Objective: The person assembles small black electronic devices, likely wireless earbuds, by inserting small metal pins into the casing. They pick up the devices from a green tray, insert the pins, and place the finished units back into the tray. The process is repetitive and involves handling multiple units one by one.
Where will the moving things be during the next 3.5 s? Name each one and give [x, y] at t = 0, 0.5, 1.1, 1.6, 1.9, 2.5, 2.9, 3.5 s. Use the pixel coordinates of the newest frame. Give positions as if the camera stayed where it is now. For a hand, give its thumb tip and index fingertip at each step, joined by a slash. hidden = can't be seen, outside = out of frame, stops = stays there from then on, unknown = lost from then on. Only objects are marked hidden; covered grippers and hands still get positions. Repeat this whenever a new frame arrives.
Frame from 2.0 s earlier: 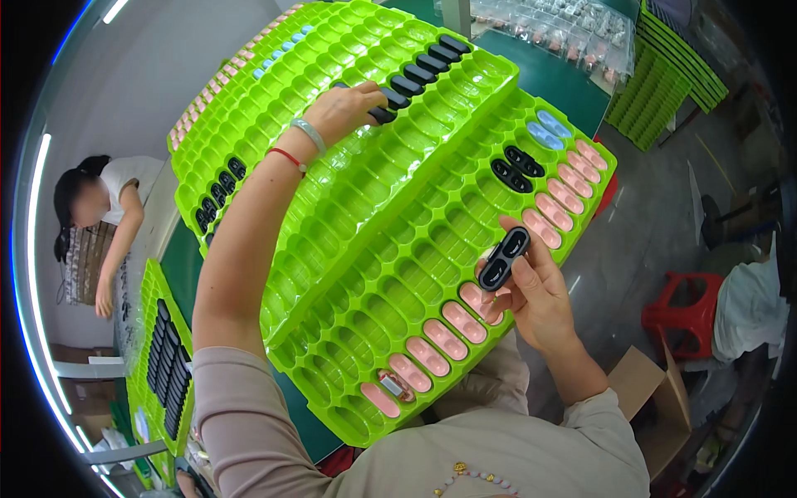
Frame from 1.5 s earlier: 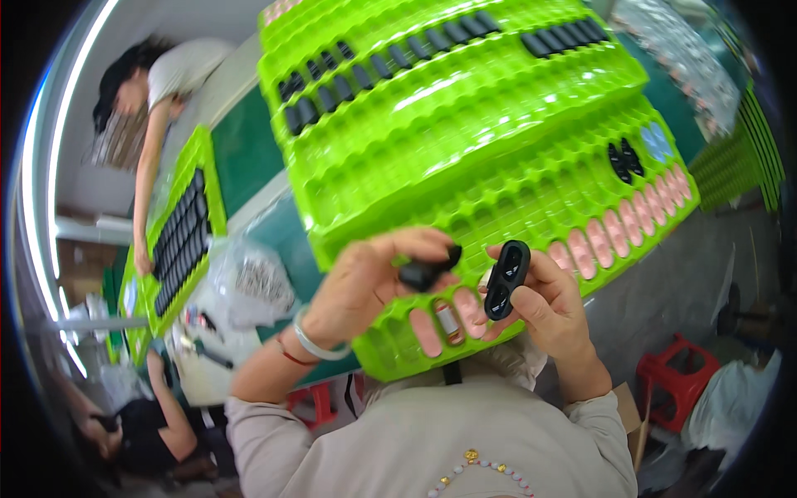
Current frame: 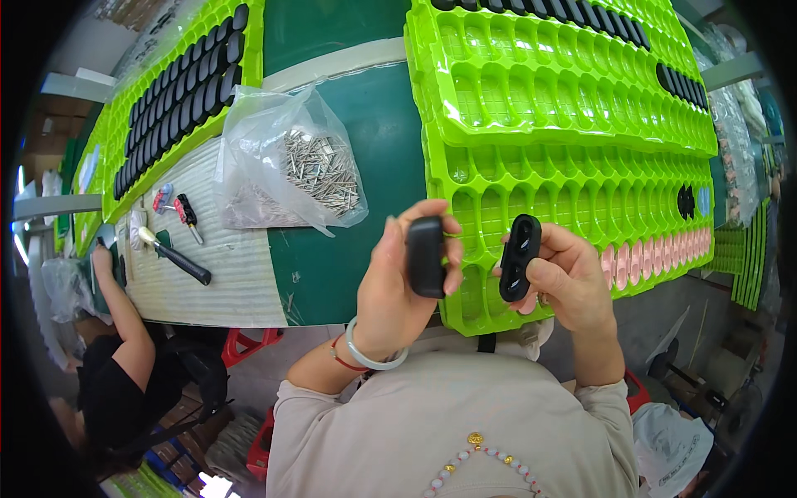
black earbud case lid: [519, 258] [492, 263] [487, 260] [486, 254] [453, 241] outside outside outside
black earbud case body: [426, 256] [459, 263] [460, 262] [452, 258] [415, 248] [305, 0] outside outside
left hand: [407, 233]/[440, 203] [458, 260]/[461, 210] [471, 281]/[473, 226] [453, 254]/[473, 223] [421, 241]/[445, 203] [331, 186]/[317, 173] [340, 175]/[332, 175] [335, 193]/[327, 169]
right hand: [524, 266]/[505, 237] [497, 278]/[489, 250] [492, 273]/[496, 254] [500, 258]/[490, 242] [488, 247]/[471, 188] [359, 7]/outside outside [332, 43]/[330, 24]

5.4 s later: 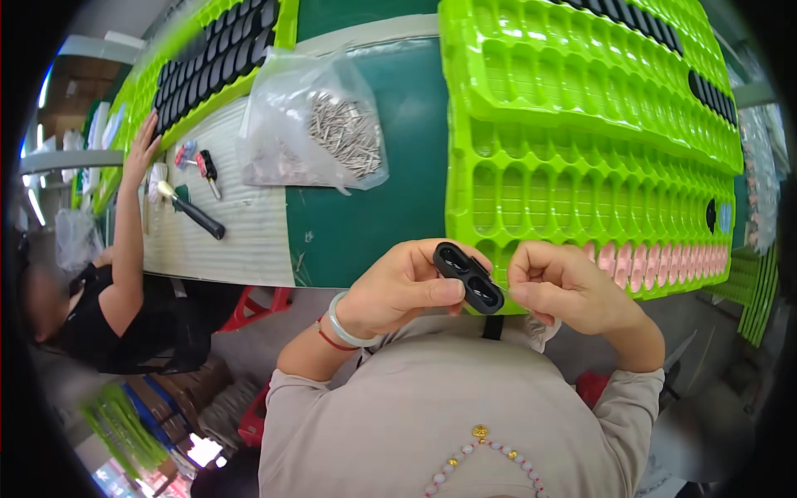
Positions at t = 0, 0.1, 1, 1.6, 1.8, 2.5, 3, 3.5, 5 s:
black earbud case lid: [468, 278] [429, 270] [440, 263] [445, 277] [443, 299] [441, 320] [446, 314] [451, 312] [708, 265]
black earbud case body: [694, 83] [694, 83] [694, 83] [694, 83] [694, 83] [694, 83] [694, 83] [694, 83] [672, 76]
small metal hinge pin: [503, 288] [487, 283] [473, 273] [484, 304] hidden hidden hidden hidden hidden
left hand: [465, 297]/[483, 268] [442, 286]/[467, 262] [453, 302]/[464, 263] [459, 321]/[475, 269] [455, 344]/[477, 288] [447, 368]/[473, 324] [451, 363]/[478, 319] [454, 360]/[481, 311] [682, 68]/[664, 48]
right hand: [518, 291]/[519, 295] [500, 285]/[502, 290] [483, 283]/[490, 275] [493, 314]/[486, 295] [484, 338]/[481, 315] [482, 354]/[473, 338] [485, 344]/[479, 330] [486, 340]/[482, 326] [684, 262]/[677, 238]

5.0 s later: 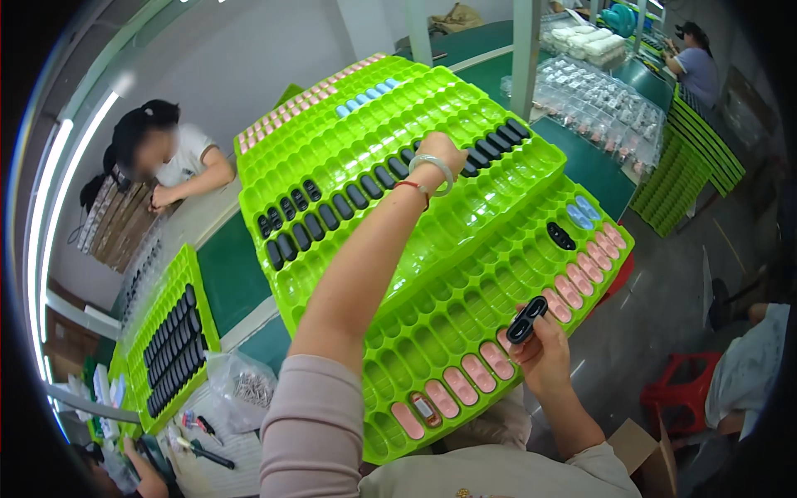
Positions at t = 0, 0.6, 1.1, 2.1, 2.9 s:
black earbud case lid: [527, 320] [512, 323] [373, 420] [368, 416] [365, 415]
black earbud case body: [467, 167] [436, 171] [351, 427] [359, 421] [355, 418]
left hand: [461, 158]/[442, 156] [429, 163]/[430, 167] [335, 430]/[350, 404] [344, 423]/[358, 408] [339, 419]/[354, 404]
right hand: [541, 317]/[524, 306] [527, 317]/[507, 310] [373, 422]/[374, 413] [364, 423]/[374, 413] [363, 421]/[369, 412]

